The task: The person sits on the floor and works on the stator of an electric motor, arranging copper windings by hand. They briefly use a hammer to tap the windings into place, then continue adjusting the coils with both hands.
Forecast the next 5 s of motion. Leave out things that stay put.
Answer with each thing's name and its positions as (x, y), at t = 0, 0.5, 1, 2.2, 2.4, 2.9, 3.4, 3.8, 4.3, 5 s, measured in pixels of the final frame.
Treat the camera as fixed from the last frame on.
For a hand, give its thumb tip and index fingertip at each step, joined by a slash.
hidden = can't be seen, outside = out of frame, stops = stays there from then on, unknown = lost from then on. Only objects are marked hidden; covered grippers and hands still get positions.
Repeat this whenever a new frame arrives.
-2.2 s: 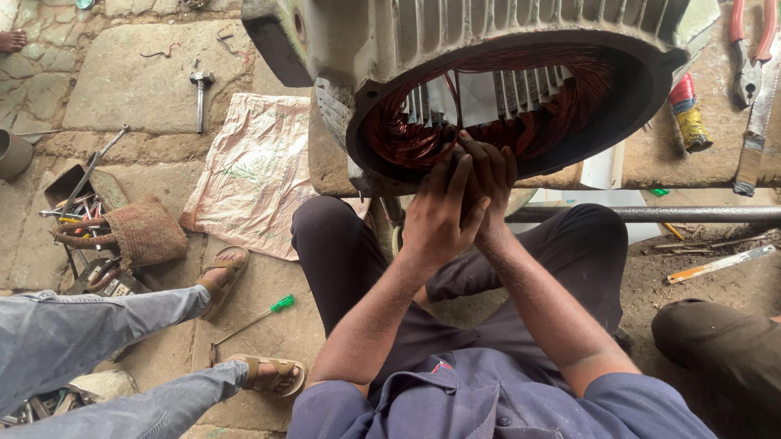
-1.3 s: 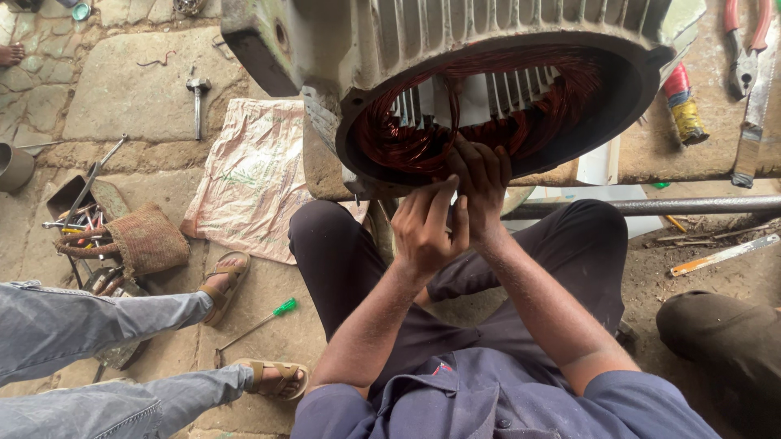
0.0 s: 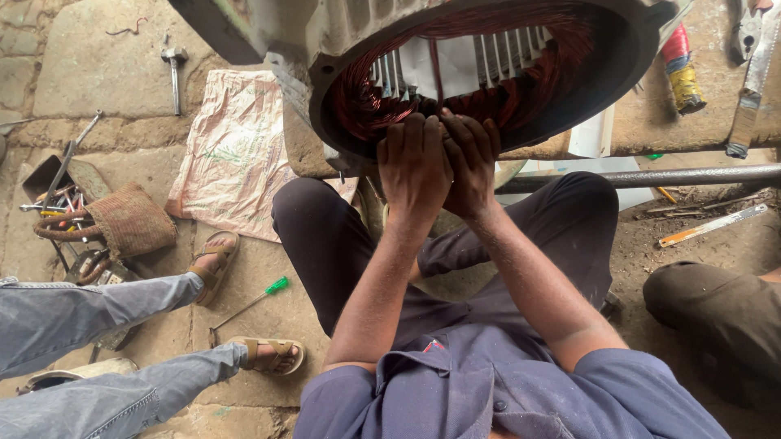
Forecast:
right hand: (429, 155)/(438, 125) (439, 154)/(459, 114) (429, 158)/(451, 116) (459, 135)/(461, 100) (459, 136)/(460, 102) (458, 140)/(452, 110) (454, 135)/(444, 114) (458, 141)/(448, 114) (455, 139)/(444, 120) (455, 141)/(444, 122)

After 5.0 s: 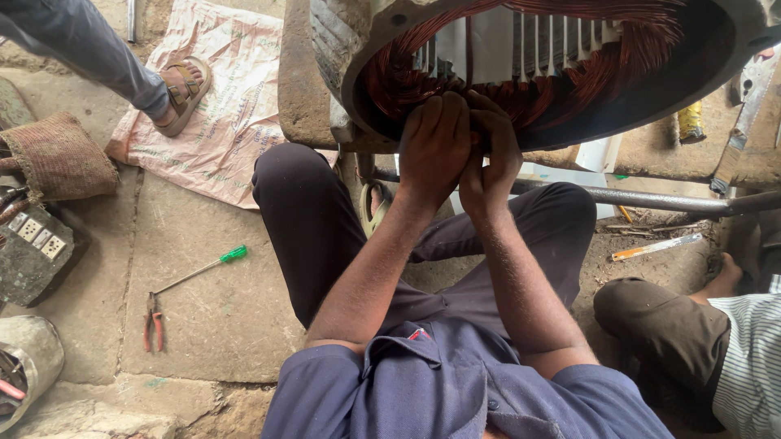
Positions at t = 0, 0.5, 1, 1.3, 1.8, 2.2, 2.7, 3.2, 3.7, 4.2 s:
bundle of copper winding wire: (470, 80) (468, 88) (472, 80) (471, 81) (479, 80) (474, 76) (471, 77) (472, 77) (475, 97) (471, 79)
left hand: (464, 118)/(456, 110) (465, 122)/(457, 114) (467, 125)/(462, 98) (464, 126)/(461, 98) (470, 124)/(471, 101) (463, 124)/(463, 100) stops
right hand: (479, 134)/(472, 112) (480, 139)/(475, 114) (481, 136)/(485, 106) (479, 129)/(485, 103) (485, 133)/(502, 100) (479, 129)/(503, 96) (479, 127)/(501, 97) (481, 126)/(500, 97) (481, 127)/(499, 96) (477, 123)/(488, 90)

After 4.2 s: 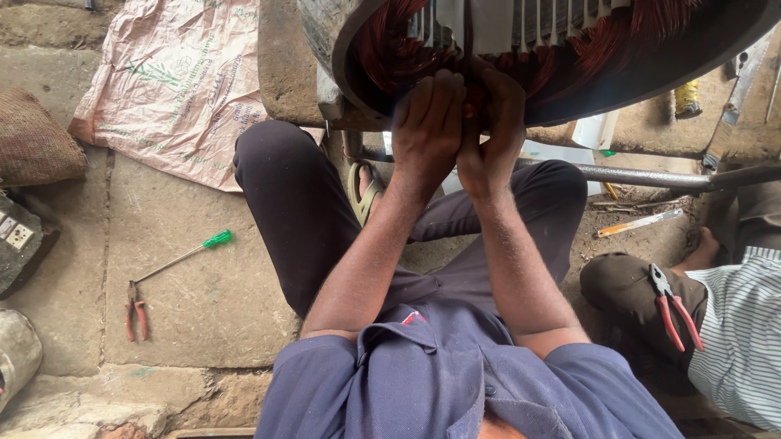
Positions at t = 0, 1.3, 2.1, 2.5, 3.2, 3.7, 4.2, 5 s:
bundle of copper winding wire: (469, 56) (469, 57) (471, 57) (473, 99) (472, 62) (472, 61) (475, 95) (472, 52)
right hand: (474, 104)/(488, 69) (478, 110)/(494, 69) (480, 104)/(498, 68) (479, 105)/(499, 78) (478, 103)/(499, 69) (475, 107)/(482, 78) (488, 137)/(512, 109) (479, 114)/(480, 73)

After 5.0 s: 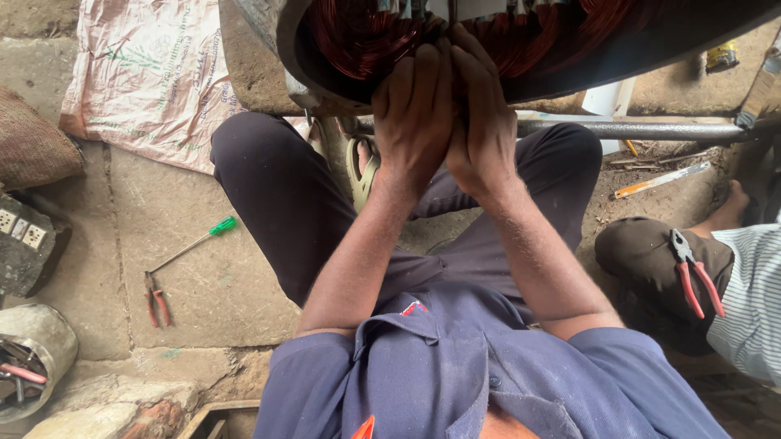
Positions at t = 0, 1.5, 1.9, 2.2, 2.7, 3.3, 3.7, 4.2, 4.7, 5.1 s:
bundle of copper winding wire: (451, 24) (449, 33) (449, 31) (454, 72) (447, 33) (450, 33) (456, 35) (462, 58) (456, 34) (451, 37)
left hand: (444, 75)/(437, 44) (440, 79)/(432, 52) (445, 83)/(433, 53) (446, 84)/(434, 59) (447, 83)/(435, 56) (431, 91)/(435, 53) (429, 100)/(437, 56) (431, 93)/(437, 56) (436, 80)/(434, 63) (436, 82)/(436, 58)
right hand: (465, 96)/(461, 50) (457, 98)/(456, 55) (463, 100)/(454, 54) (461, 100)/(461, 70) (459, 100)/(460, 62) (453, 106)/(457, 70) (463, 124)/(474, 83) (476, 117)/(486, 86) (457, 103)/(457, 64) (455, 101)/(455, 59)

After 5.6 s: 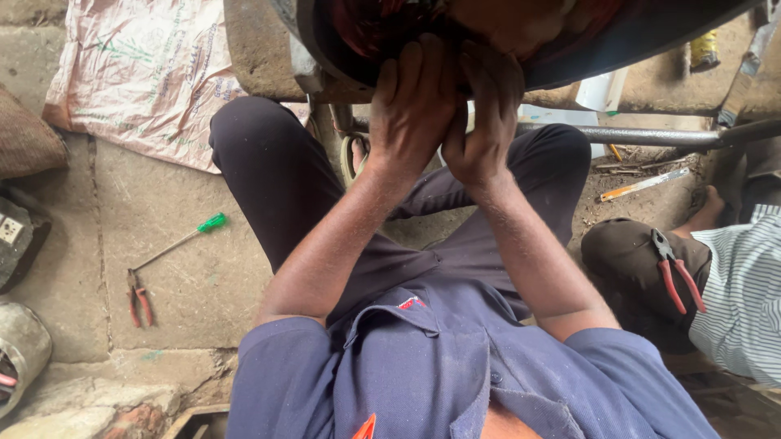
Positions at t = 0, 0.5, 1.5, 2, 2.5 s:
bundle of copper winding wire: (454, 39) (448, 24) outside outside outside
left hand: (440, 64)/(437, 51) (436, 64)/(434, 46) (444, 63)/(443, 38) (445, 60)/(447, 28) (445, 70)/(451, 29)
right hand: (462, 95)/(467, 52) (455, 83)/(457, 38) (460, 77)/(465, 38) (466, 76)/(470, 35) (471, 79)/(475, 36)

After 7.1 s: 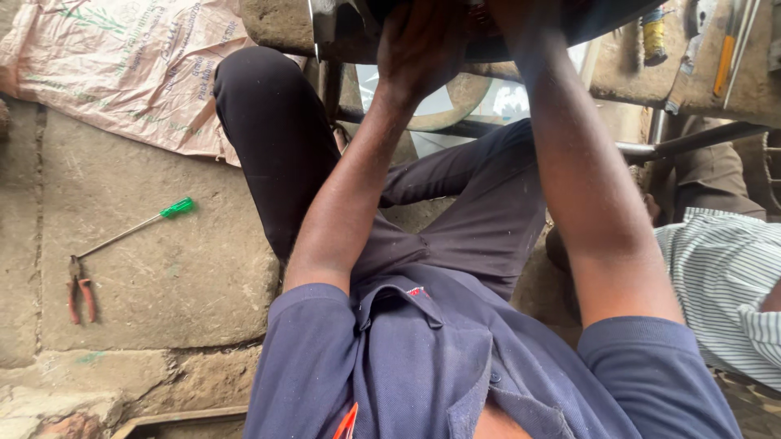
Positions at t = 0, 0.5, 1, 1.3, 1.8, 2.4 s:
bundle of copper winding wire: (476, 12) hidden hidden hidden (452, 1) outside
left hand: (454, 20)/(457, 4) (466, 15)/(465, 9) (458, 19)/(461, 6) (457, 13)/(454, 1) (451, 19)/(448, 10) (467, 8)/outside

